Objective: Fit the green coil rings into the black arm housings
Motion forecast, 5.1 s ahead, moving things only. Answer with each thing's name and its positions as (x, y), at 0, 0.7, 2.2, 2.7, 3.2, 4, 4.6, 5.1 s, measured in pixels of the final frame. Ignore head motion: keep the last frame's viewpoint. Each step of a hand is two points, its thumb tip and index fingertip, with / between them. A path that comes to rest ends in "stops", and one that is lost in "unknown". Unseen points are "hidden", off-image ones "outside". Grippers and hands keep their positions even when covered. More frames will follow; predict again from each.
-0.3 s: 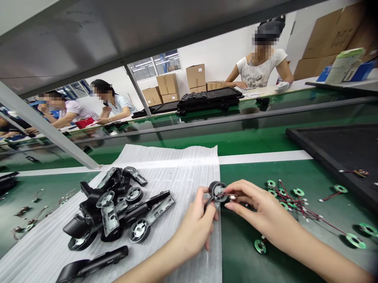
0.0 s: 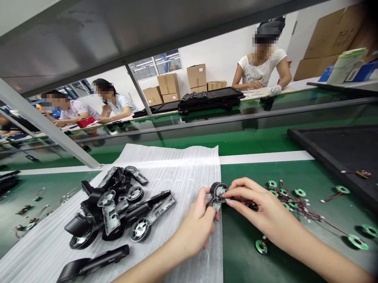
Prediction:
black arm housing: (216, 200) (221, 203) (157, 140) (128, 134) stops
green coil ring with wires: (251, 205) (228, 200) hidden hidden hidden hidden hidden hidden
black arm housing: (156, 199) (156, 199) (156, 199) (158, 203) (201, 201) (206, 187) (199, 179) (218, 206)
green coil ring with wires: (261, 247) (261, 247) (261, 247) (261, 247) (279, 247) (278, 247) (277, 236) hidden
left hand: (214, 208)/(219, 199) (226, 207)/(224, 203) (171, 139)/(168, 136) (155, 208)/(157, 208) (193, 200)/(196, 204) (222, 204)/(215, 193) (212, 187)/(210, 184) (228, 221)/(226, 212)
right hand: (230, 200)/(223, 200) (226, 202)/(220, 190) unknown

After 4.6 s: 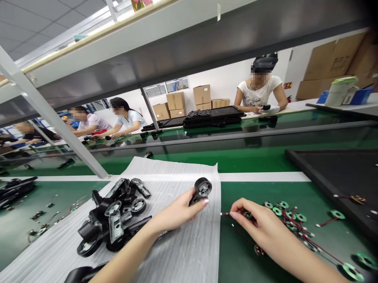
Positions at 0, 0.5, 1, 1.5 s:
black arm housing: (199, 194) (215, 222) (201, 211) (217, 222)
left hand: (210, 203)/(208, 201) (223, 237)/(222, 228) (219, 208)/(212, 211) (211, 206)/(226, 220)
right hand: (232, 213)/(232, 221) (229, 227)/(228, 235) (228, 222)/(223, 227) (232, 220)/(228, 225)

